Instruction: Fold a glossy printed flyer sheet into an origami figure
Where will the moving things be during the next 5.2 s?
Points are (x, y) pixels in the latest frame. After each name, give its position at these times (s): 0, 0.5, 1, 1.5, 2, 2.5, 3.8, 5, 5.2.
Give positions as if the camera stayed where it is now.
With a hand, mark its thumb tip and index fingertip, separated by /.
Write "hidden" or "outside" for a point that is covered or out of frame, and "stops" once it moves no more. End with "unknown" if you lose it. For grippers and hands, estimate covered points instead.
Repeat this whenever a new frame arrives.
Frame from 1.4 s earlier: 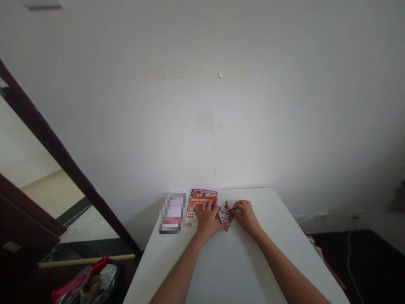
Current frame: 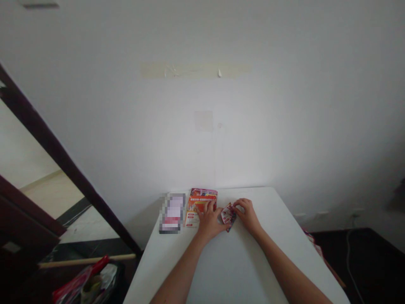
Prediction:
left hand: (230, 228)/(224, 212) (231, 227)/(225, 212) (231, 229)/(225, 213) (232, 229)/(226, 213) (232, 230)/(226, 213) (232, 230)/(226, 213) (232, 230)/(227, 214) (222, 217)/(221, 208) (218, 214)/(221, 210)

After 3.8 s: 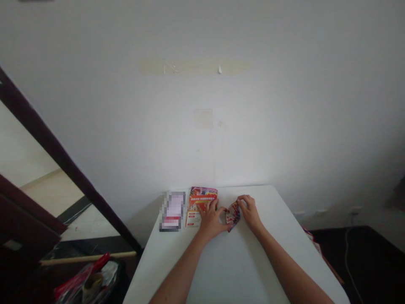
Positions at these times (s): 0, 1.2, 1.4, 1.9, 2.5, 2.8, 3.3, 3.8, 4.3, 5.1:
left hand: (232, 228)/(227, 212) (222, 215)/(221, 206) (218, 212)/(221, 208) (221, 211)/(221, 209) stops
right hand: (238, 201)/(237, 202) (234, 208)/(233, 206) (235, 208)/(233, 207) (233, 209)/(232, 208) (233, 210)/(231, 208) (233, 210)/(231, 208) (232, 210)/(231, 208) (232, 210)/(231, 209) (226, 217)/(231, 209) (232, 229)/(231, 209)

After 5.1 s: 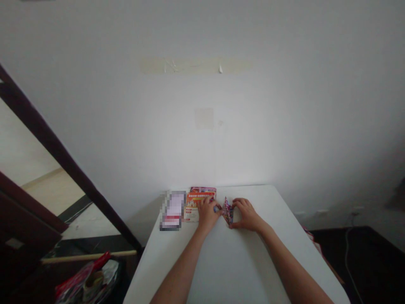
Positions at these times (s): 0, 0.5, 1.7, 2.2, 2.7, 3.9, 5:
folded glossy flyer origami: (228, 213) (232, 215) (233, 217) (230, 216) (230, 217) (229, 219) (233, 227)
left hand: (222, 212)/(220, 208) (225, 214)/(225, 212) (226, 215)/(226, 212) (224, 211)/(224, 211) (224, 210)/(224, 211) (224, 208)/(224, 208) (229, 212)/(228, 213)
right hand: (232, 228)/(231, 208) (234, 208)/(233, 207) (233, 205)/(232, 205) (232, 210)/(232, 210) (232, 211)/(231, 211) (231, 214)/(230, 213) (231, 208)/(230, 208)

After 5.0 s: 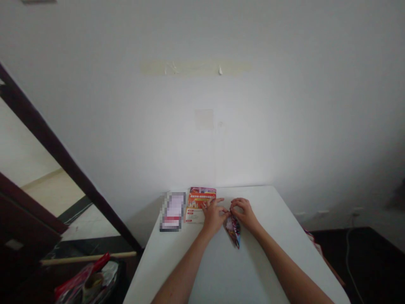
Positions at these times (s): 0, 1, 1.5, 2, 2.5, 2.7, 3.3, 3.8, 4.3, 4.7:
folded glossy flyer origami: (234, 228) (229, 226) (227, 226) (228, 216) stops
left hand: (229, 213)/(228, 214) (225, 209)/(226, 210) (224, 209)/(225, 208) (223, 211)/(223, 206) (222, 214)/(223, 212) (224, 212)/(222, 214) (226, 213)/(224, 213) (227, 211)/(225, 208) stops
right hand: (231, 209)/(230, 209) (230, 212)/(229, 211) (229, 214)/(228, 213) (231, 210)/(232, 210) (232, 215)/(231, 214) (233, 218)/(231, 216) (232, 212)/(232, 210) stops

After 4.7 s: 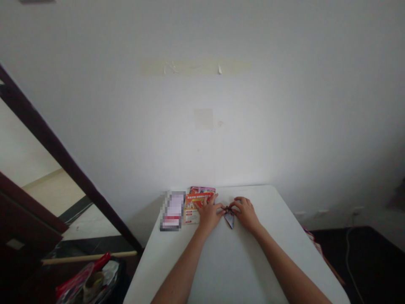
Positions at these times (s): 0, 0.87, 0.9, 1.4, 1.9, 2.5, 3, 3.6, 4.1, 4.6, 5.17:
left hand: (224, 212)/(225, 209) (224, 213)/(224, 208) (224, 213)/(224, 208) (224, 212)/(224, 208) (224, 212)/(226, 206) (227, 216)/(223, 209) (229, 221)/(223, 207) (225, 215)/(223, 209) (227, 218)/(222, 208) (227, 221)/(222, 207) (223, 218)/(223, 209)
right hand: (233, 210)/(230, 207) (231, 212)/(230, 209) (231, 212)/(230, 209) (232, 210)/(230, 208) (232, 211)/(230, 207) (232, 214)/(230, 208) (232, 215)/(230, 208) (230, 220)/(231, 207) (230, 224)/(231, 207) (233, 214)/(230, 208) (232, 213)/(230, 209)

